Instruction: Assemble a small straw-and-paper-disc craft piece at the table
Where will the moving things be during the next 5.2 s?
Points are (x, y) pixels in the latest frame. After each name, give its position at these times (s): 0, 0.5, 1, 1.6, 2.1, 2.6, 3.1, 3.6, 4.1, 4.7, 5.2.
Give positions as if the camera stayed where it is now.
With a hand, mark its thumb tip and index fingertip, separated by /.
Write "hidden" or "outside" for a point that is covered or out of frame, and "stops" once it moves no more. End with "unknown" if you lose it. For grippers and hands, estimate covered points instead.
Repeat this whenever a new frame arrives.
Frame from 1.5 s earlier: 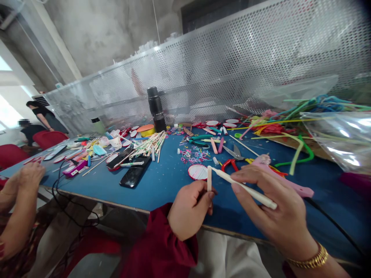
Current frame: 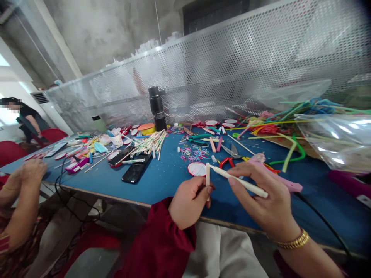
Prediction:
cream marker pen: (238, 181) (237, 179) (239, 178) (238, 180) (239, 180) (236, 180) (237, 179) (237, 179) (248, 164) (234, 176) (235, 179)
short pale craft stick: (208, 177) (207, 177) (207, 176) (207, 176) (208, 177) (207, 176) (206, 176) (207, 176) (201, 172) stops
left hand: (212, 187)/(214, 191) (211, 185)/(213, 190) (211, 186)/(213, 189) (212, 186)/(213, 189) (212, 186)/(213, 191) (211, 185)/(213, 188) (211, 185)/(212, 188) (211, 185)/(213, 190) (206, 181)/(209, 184) stops
right hand: (230, 178)/(231, 177) (231, 176)/(230, 175) (230, 176)/(230, 174) (231, 177)/(230, 176) (231, 177)/(232, 174) (230, 178)/(230, 175) (229, 176)/(229, 175) (228, 177)/(228, 175) (244, 164)/(238, 156) (235, 175)/(234, 169) (234, 177)/(238, 180)

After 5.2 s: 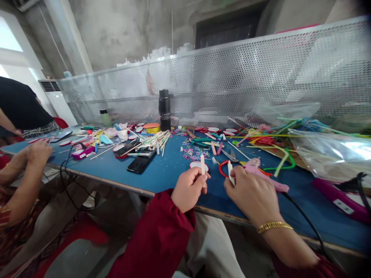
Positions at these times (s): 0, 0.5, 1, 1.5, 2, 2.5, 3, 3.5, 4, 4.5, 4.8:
cream marker pen: (232, 178) (226, 164) (216, 151) (217, 153) (218, 158) (209, 167) (233, 172) (233, 174) (221, 146) (213, 139) (212, 144)
right hand: (231, 176)/(235, 179) (230, 166)/(232, 170) (219, 150)/(220, 153) (220, 151)/(220, 155) (222, 157)/(224, 162) (215, 167)/(215, 173) (235, 173)/(237, 180) (237, 174)/(238, 182) (225, 147)/(225, 150) (215, 143)/(214, 144) (212, 146)/(212, 146)

